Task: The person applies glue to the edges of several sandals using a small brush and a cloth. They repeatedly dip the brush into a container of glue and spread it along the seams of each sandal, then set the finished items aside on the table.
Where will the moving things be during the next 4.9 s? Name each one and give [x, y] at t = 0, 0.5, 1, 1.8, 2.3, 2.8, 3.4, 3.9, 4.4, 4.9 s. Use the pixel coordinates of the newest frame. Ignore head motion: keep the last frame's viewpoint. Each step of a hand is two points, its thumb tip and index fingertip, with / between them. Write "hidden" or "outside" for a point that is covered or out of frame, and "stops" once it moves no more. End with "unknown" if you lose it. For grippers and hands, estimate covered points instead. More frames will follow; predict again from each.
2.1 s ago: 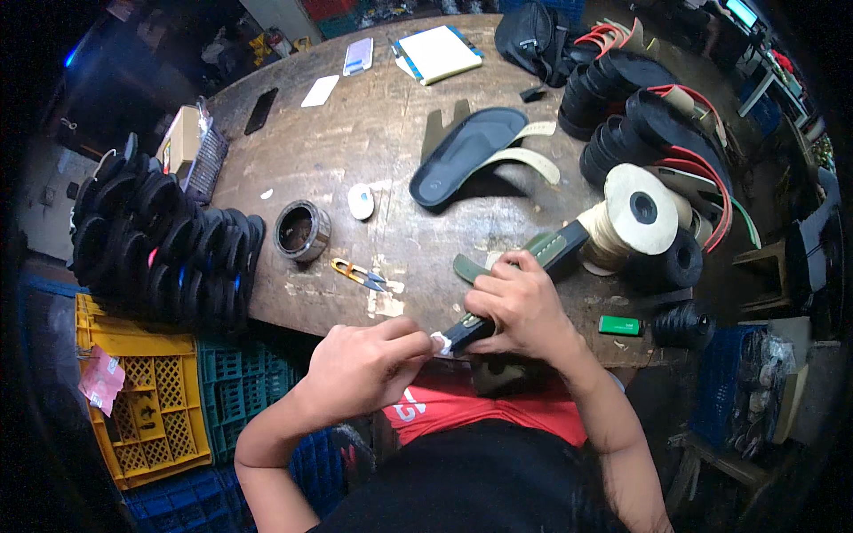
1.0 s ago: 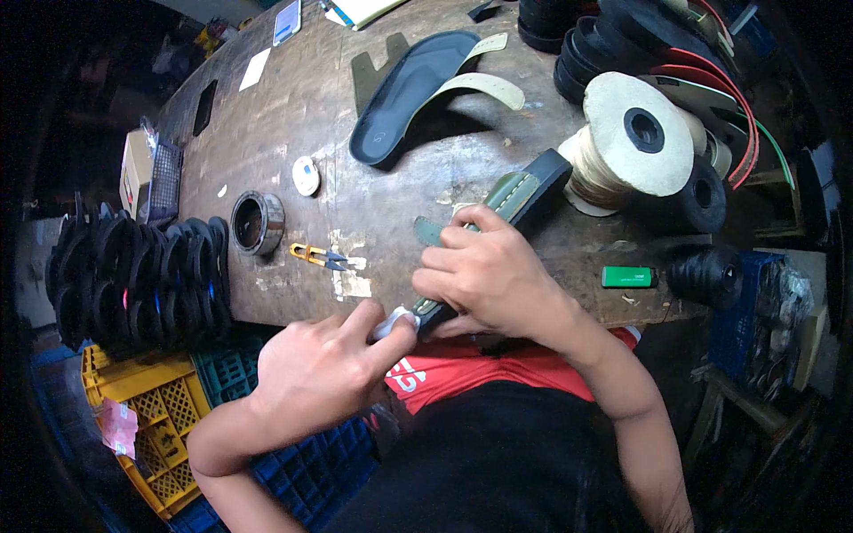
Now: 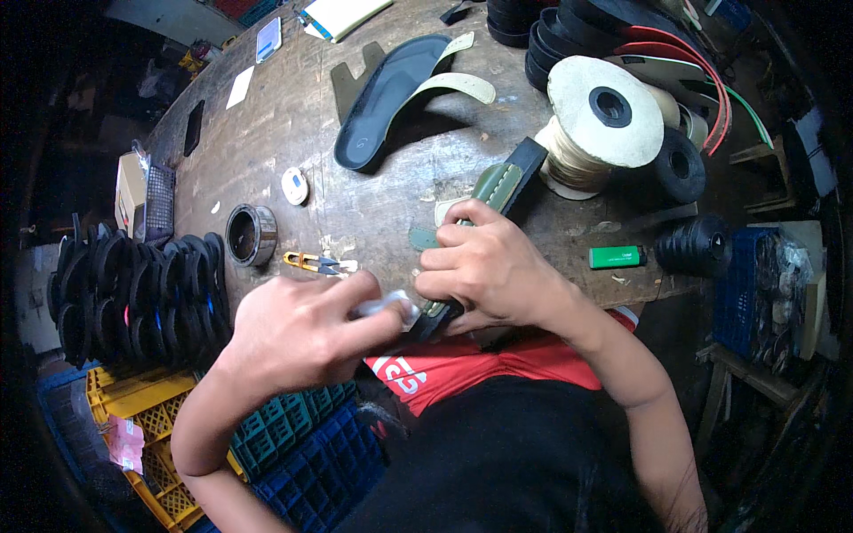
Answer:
black sandal with olive green straps: [480, 235] [476, 236] [426, 251] [454, 232] [448, 222] [386, 42] [385, 88] stops
small white cloth: [395, 309] [364, 288] [308, 272] [297, 274] [297, 279] [290, 277] [291, 275] [291, 281] [298, 262] [296, 256]
black sandal with red and yellow straps: [642, 27] [642, 27] [642, 27] [642, 27] [642, 27] [642, 27] [642, 27] [623, 22] [642, 8] [750, 160]
left hand: [369, 333]/[391, 315] [352, 298]/[355, 291] [304, 274]/[304, 269] [293, 277]/[291, 271] [294, 282]/[291, 273] [289, 279]/[283, 270] [288, 278]/[276, 256] [287, 281]/[287, 261] [289, 264]/[307, 248] [290, 256]/[281, 228]
right hand: [441, 314]/[437, 291] [449, 315]/[438, 289] [380, 345]/[343, 322] [467, 324]/[462, 287] [451, 333]/[433, 313] [331, 136]/[335, 122] outside outside outside [765, 203]/[795, 217]

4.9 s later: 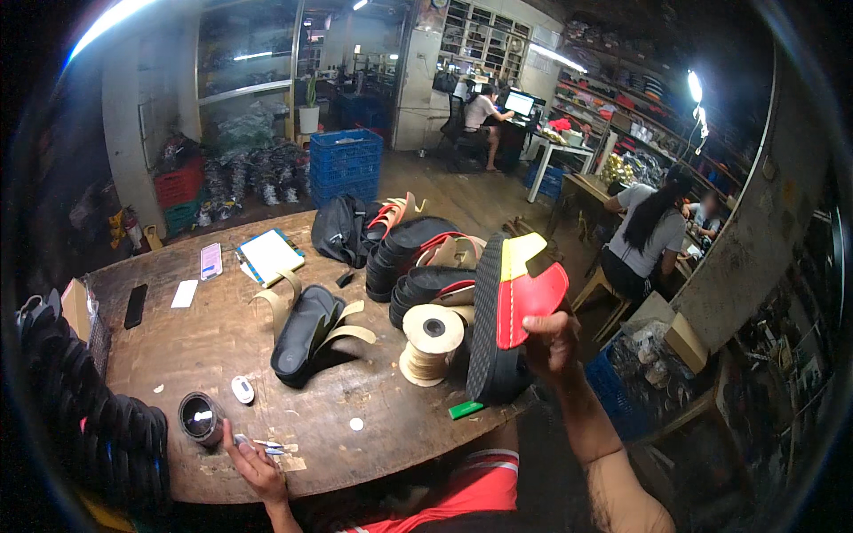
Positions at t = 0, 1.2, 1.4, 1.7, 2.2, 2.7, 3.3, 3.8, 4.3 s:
small white cloth: [241, 442] [251, 467] [266, 468] [267, 469] [271, 445] [217, 448] [220, 447] [222, 446] [305, 474]
black sandal with red and yellow straps: [509, 314] [349, 431] [353, 436] [358, 437] [365, 422] [365, 431] [360, 429] stops
left hand: [238, 441]/[229, 419] [254, 466]/[250, 450] [266, 465]/[269, 460] [266, 462]/[274, 465] [270, 446]/[264, 432] [222, 450]/[220, 440] [193, 426]/[197, 420] [229, 447]/[224, 438] [304, 490]/[303, 475]
right hand: [512, 327]/[524, 321] [356, 467]/[346, 456] [356, 466]/[345, 457] [349, 476]/[344, 458] [341, 441]/[333, 437] [335, 474]/[324, 442] [324, 482]/[326, 443] [331, 462]/[320, 448] [328, 454]/[319, 448]

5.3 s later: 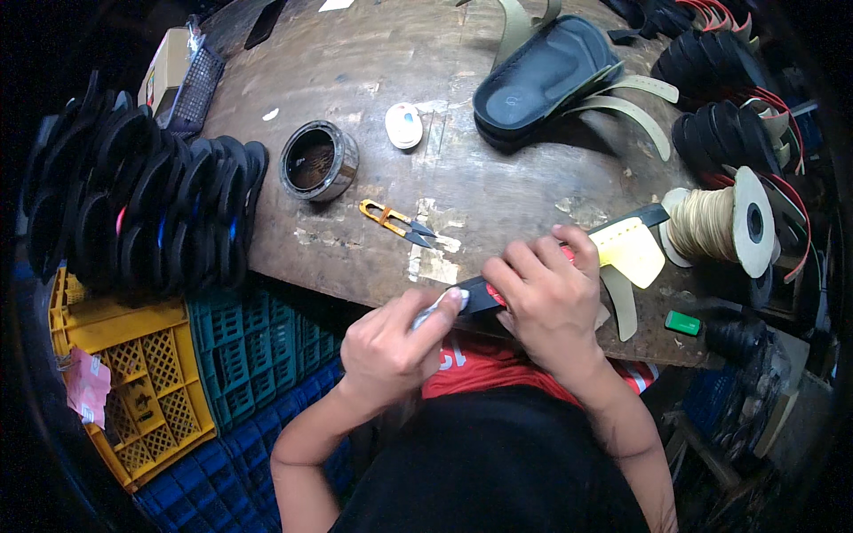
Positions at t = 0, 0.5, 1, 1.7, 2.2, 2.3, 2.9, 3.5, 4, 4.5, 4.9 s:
small white cloth: [445, 305] [451, 298] [446, 311] [440, 304] [440, 304] [442, 300] [437, 303] [481, 265] [484, 281] [532, 188] [621, 271]
black sandal with red and yellow straps: [560, 260] [565, 260] [561, 261] [559, 261] [558, 261] [560, 260] [558, 257] [573, 247] [573, 247] [554, 244] [538, 220]
left hand: [434, 322]/[459, 292] [436, 313]/[458, 295] [437, 319]/[460, 297] [434, 321]/[451, 294] [439, 315]/[456, 290] [440, 315]/[459, 289] [422, 323]/[432, 301] [469, 281]/[470, 262] [465, 292]/[463, 256] [466, 272]/[452, 234] [471, 260]/[461, 231]
right hand: [497, 279]/[495, 274] [496, 279]/[497, 276] [496, 280]/[498, 279] [500, 290]/[498, 276] [501, 289]/[499, 274] [501, 289]/[499, 273] [502, 283]/[500, 270] [485, 288]/[499, 267] [502, 262]/[508, 256] [546, 178]/[536, 174] [634, 260]/[620, 253]

